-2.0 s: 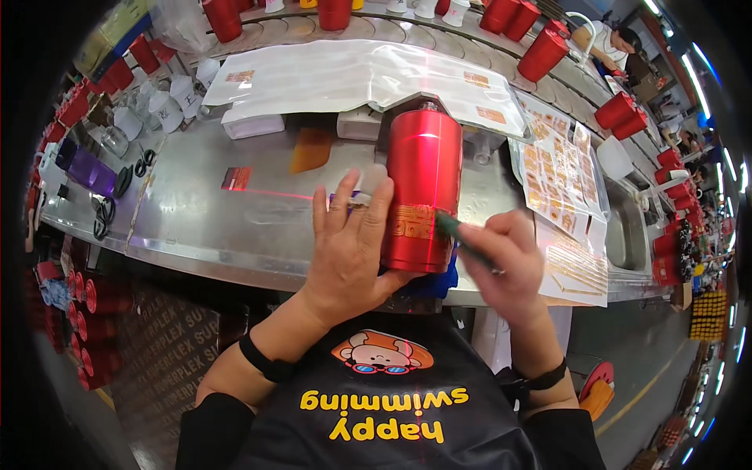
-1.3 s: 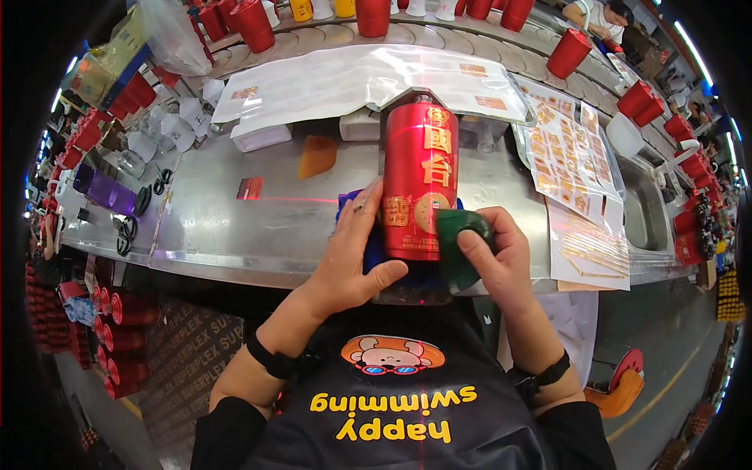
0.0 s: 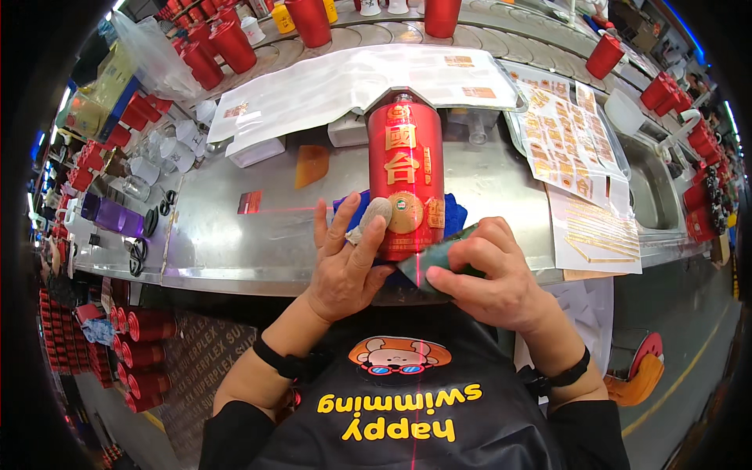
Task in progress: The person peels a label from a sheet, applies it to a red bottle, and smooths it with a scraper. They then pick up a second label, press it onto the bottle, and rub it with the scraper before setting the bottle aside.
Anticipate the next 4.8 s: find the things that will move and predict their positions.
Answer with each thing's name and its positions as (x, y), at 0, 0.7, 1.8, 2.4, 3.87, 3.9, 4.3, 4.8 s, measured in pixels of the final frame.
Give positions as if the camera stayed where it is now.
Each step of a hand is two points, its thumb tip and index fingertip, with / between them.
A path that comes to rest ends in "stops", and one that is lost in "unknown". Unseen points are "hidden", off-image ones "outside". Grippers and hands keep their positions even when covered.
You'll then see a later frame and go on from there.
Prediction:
dark green scraper: (432, 264) hidden hidden (511, 250) hidden hidden hidden hidden
thin gold label strip: hidden hidden (519, 240) (448, 248) (424, 264) (424, 263) (414, 254) (419, 253)
left hand: (395, 266)/(382, 214) (376, 245)/(365, 200) (395, 254)/(373, 199) (426, 251)/(420, 239) (411, 264)/(405, 253) (408, 265)/(401, 254) (388, 253)/(379, 248) (392, 248)/(371, 224)
right hand: (453, 283)/(440, 274) (602, 278)/(599, 264) (544, 252)/(543, 247) (475, 252)/(471, 244) (442, 273)/(451, 262) (440, 271)/(449, 261) (438, 261)/(449, 254) (443, 259)/(454, 255)

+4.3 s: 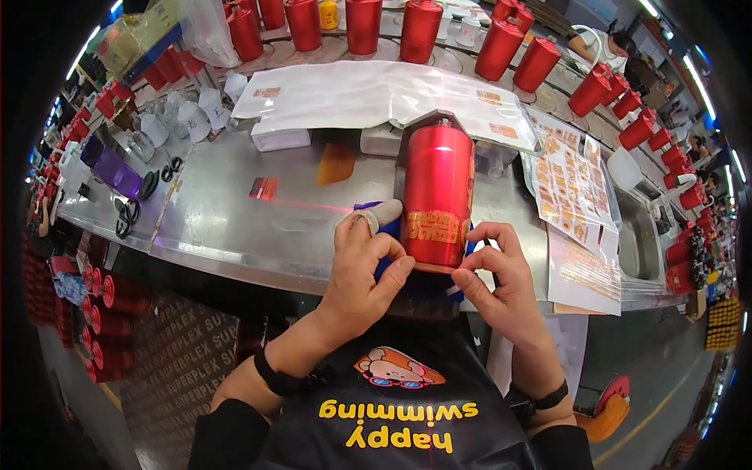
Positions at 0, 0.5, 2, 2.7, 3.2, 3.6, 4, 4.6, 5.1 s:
thin gold label strip: (432, 268) (437, 267) (457, 271) (455, 271) (458, 272) (455, 271) (454, 272) (464, 273) (440, 272)
left hand: (408, 263)/(399, 258) (412, 260)/(395, 233) (423, 297)/(433, 292) (425, 293)/(436, 288) (424, 291)/(436, 287) (421, 288)/(433, 285) (422, 291)/(434, 289) (448, 306)/(459, 276) (436, 272)/(439, 222)
right hand: (454, 277)/(465, 273) (459, 277)/(468, 274) (475, 276)/(478, 280) (475, 279)/(483, 283) (479, 281)/(488, 284) unknown

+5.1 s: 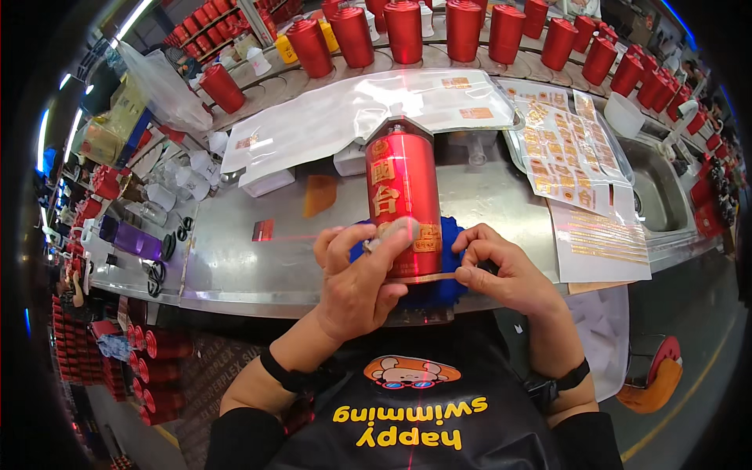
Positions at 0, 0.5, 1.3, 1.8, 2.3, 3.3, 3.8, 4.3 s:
left hand: (411, 283)/(403, 233) (384, 280)/(380, 265) (408, 293)/(414, 292) (411, 296)/(418, 296) (406, 300)/(413, 294) (410, 301)/(423, 295) (416, 300)/(431, 294) (416, 301)/(428, 295)

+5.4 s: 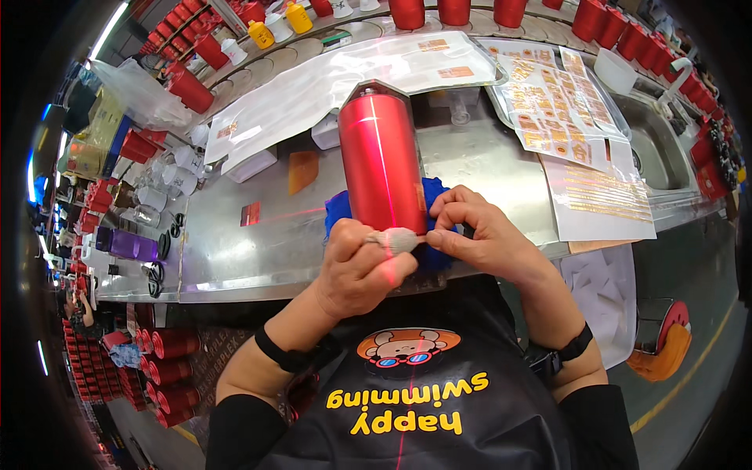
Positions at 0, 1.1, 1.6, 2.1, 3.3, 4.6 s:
dark green scraper: (466, 230) (471, 232) (481, 239) (451, 257) (451, 258) (457, 258)
thin gold label strip: (421, 239) (409, 242) (413, 241) (375, 247) stops
left hand: (400, 269)/(410, 262) (392, 240)/(355, 183) stops
right hand: (431, 242)/(444, 238) (440, 240)/(450, 240) (479, 218)/(463, 190) (444, 241)/(430, 224) (445, 242)/(431, 227) (451, 243)/(440, 231)

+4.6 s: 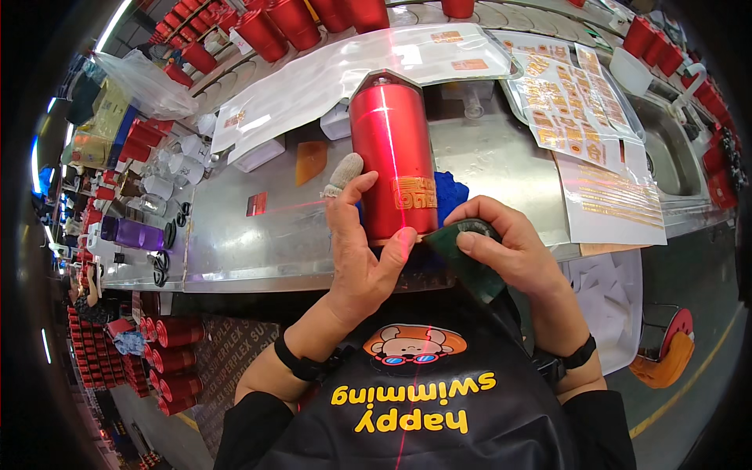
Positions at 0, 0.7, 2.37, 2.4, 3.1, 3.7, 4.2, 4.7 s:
dark green scraper: (466, 256) (469, 252) (465, 191) (461, 195) (469, 189) (472, 194) (450, 162) (410, 218)
thin gold label strip: (385, 242) (415, 238) (405, 243) (404, 243) (404, 246) (420, 243) (409, 243) (397, 245)
left hand: (402, 229)/(369, 175) (398, 227)/(367, 179) (411, 245)/(360, 181) (408, 246)/(359, 182) (399, 247)/(352, 183) (414, 243)/(431, 201) (408, 244)/(382, 164) (413, 244)/(382, 166)
right hand: (460, 240)/(450, 227) (462, 235)/(453, 222) (451, 168)/(456, 166) (449, 169)/(455, 167) (460, 165)/(465, 167) (467, 168)/(467, 171) (435, 173)/(438, 157) (436, 236)/(428, 228)

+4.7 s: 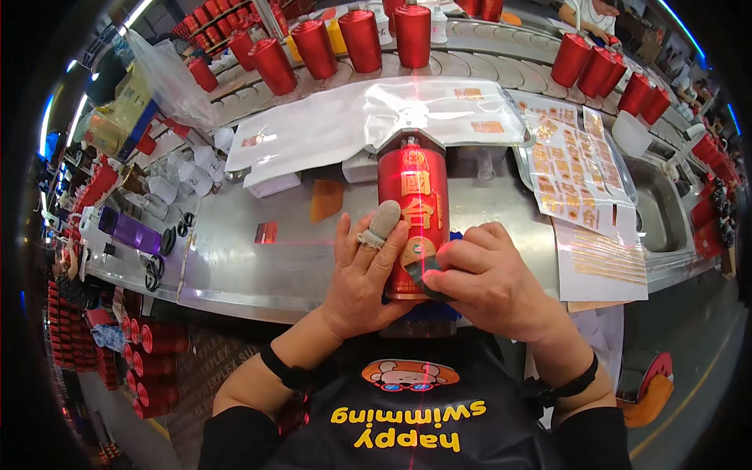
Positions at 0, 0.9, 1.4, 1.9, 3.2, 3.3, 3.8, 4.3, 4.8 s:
dark green scraper: (425, 275) (486, 214) (451, 254) (465, 265) (450, 310) (440, 297) (444, 306) (414, 306) (421, 310)
left hand: (420, 295)/(404, 223) (430, 229)/(442, 186) (424, 294)/(409, 225) (421, 292)/(382, 228) (419, 293)/(376, 226) (419, 294)/(376, 228) (414, 287)/(400, 221) (419, 284)/(408, 217) (416, 295)/(384, 227)
right hand: (446, 292)/(442, 286) (481, 191)/(485, 192) (447, 230)/(452, 228) (463, 241)/(464, 247) (453, 324)/(447, 311) (456, 308)/(451, 294) (461, 316)/(452, 305) (445, 316)/(429, 309) (449, 323)/(430, 312)

